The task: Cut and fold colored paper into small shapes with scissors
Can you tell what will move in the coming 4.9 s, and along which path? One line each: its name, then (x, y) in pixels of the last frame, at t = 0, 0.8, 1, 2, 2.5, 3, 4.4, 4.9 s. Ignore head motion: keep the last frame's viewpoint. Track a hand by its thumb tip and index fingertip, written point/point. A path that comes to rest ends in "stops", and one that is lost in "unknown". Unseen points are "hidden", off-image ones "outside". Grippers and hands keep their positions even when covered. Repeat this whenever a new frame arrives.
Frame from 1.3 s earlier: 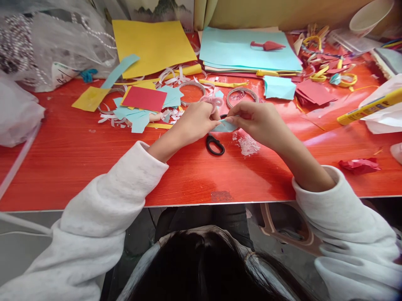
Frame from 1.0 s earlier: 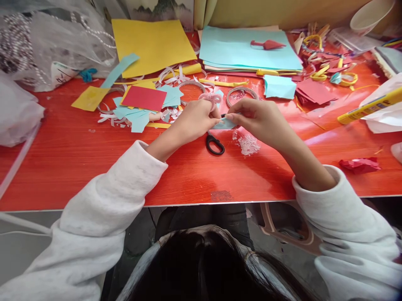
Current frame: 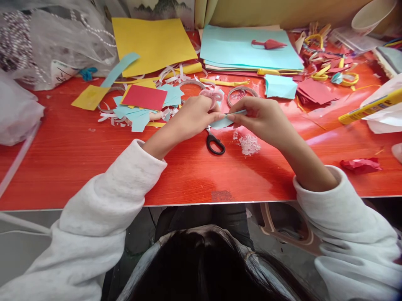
light blue paper square, rolled into a stick: (224, 121) (224, 121) (223, 120) (223, 116) (222, 110) (230, 118) (231, 112) (225, 106)
left hand: (223, 116)/(213, 124) (223, 116)/(209, 126) (223, 118)/(214, 126) (224, 110)/(222, 116) (225, 117)/(221, 115) (230, 128)/(233, 113) (225, 106)/(227, 104) (216, 93)/(221, 93)
right hand: (227, 117)/(230, 120) (229, 118)/(230, 121) (228, 118)/(228, 123) (228, 115)/(228, 121) (227, 108)/(236, 115) (232, 106)/(242, 116) (226, 120)/(233, 94) (228, 126)/(224, 120)

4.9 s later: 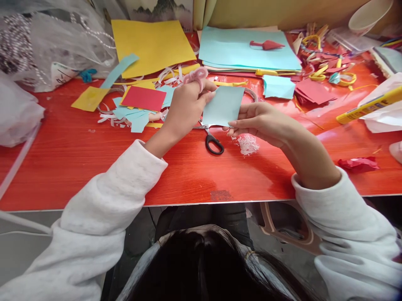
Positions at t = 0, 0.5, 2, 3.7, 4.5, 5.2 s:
light blue paper square, rolled into a stick: (223, 106) (221, 113) (221, 119) (227, 118) stops
left hand: (214, 94)/(219, 93) (212, 95)/(218, 101) (223, 98)/(223, 103) (223, 107)/(220, 115) (226, 106)/(223, 111) (226, 101)/(217, 116)
right hand: (226, 126)/(223, 120) (228, 130)/(224, 96) (222, 131)/(225, 80) (231, 100)/(223, 101) (223, 112)/(226, 119) (225, 109)/(228, 117)

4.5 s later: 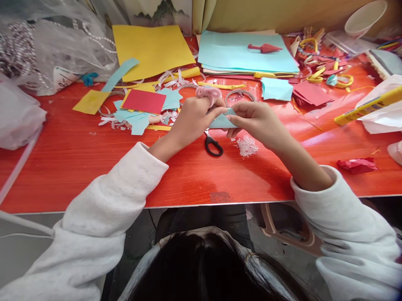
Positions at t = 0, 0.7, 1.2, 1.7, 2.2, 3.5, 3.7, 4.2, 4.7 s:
left hand: (225, 109)/(222, 114) (225, 104)/(217, 118) (228, 104)/(210, 118) (228, 109)/(220, 119) (233, 111)/(222, 122) (223, 115)/(221, 123) (224, 115)/(221, 122) (230, 111)/(224, 118) (225, 116)/(217, 123)
right hand: (222, 114)/(225, 122) (224, 112)/(227, 120) (225, 108)/(234, 123) (230, 102)/(231, 121) (226, 106)/(233, 119) (225, 112)/(229, 119) (227, 112)/(230, 119) (229, 111)/(232, 118) (231, 115)/(230, 119)

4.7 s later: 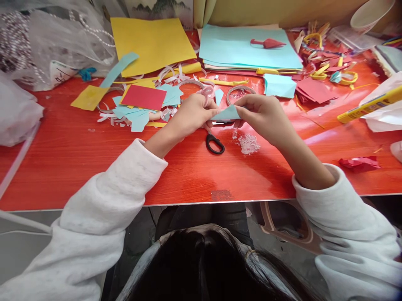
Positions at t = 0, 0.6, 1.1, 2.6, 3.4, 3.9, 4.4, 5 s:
left hand: (226, 112)/(218, 120) (226, 113)/(216, 121) (224, 114)/(216, 122) (228, 116)/(217, 122) (220, 121)/(216, 126) (220, 116)/(210, 126) (226, 113)/(213, 126) (222, 113)/(207, 122)
right hand: (233, 111)/(231, 116) (229, 113)/(230, 117) (229, 115)/(230, 117) (228, 112)/(229, 120) (228, 118)/(225, 121) (230, 114)/(224, 116) (231, 111)/(222, 114) (225, 116)/(224, 121)

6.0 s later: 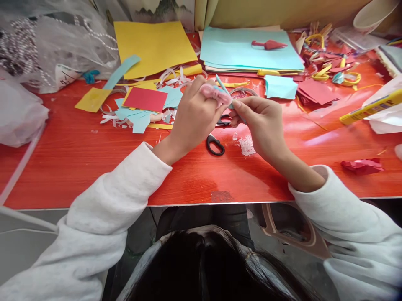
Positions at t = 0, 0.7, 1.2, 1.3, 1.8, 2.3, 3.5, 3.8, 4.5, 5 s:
light blue paper square, rolled into a stick: (227, 93) (227, 93) (227, 95) (227, 95) (230, 97) (236, 110) (230, 107) (228, 109) (232, 110) (233, 110)
left hand: (231, 102)/(228, 110) (229, 105)/(229, 109) (228, 104)/(229, 110) (227, 103)/(227, 110) (202, 92)/(205, 94) (222, 105)/(226, 100) (224, 103)/(219, 111) (224, 106)/(218, 114) (230, 108)/(219, 117) (232, 114)/(225, 120)
right hand: (233, 101)/(229, 111) (235, 101)/(231, 111) (233, 102)/(231, 113) (234, 101)/(231, 112) (236, 99)/(235, 111) (231, 107)/(239, 117) (232, 103)/(238, 115) (231, 109)/(234, 116) (232, 111)/(231, 113) (232, 107)/(236, 102)

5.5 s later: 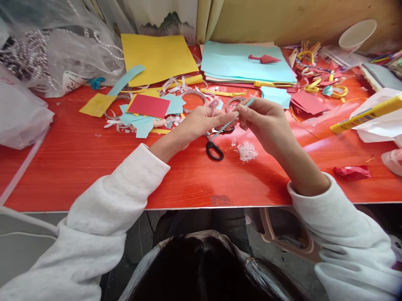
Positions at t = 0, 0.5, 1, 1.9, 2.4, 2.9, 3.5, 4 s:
light blue paper square, rolled into a stick: (232, 120) (253, 116) (239, 116) (234, 116) (329, 137) stops
light blue paper square: (276, 96) (276, 96) (276, 96) (276, 96) (276, 96) (276, 96) (271, 94) (313, 69)
right hand: (237, 107)/(238, 117) (246, 100)/(237, 120) (228, 117)/(227, 125) (225, 125)/(226, 136) (321, 113)/(320, 108) (309, 108)/(313, 98) (271, 102)/(270, 94) (323, 78)/(313, 75)

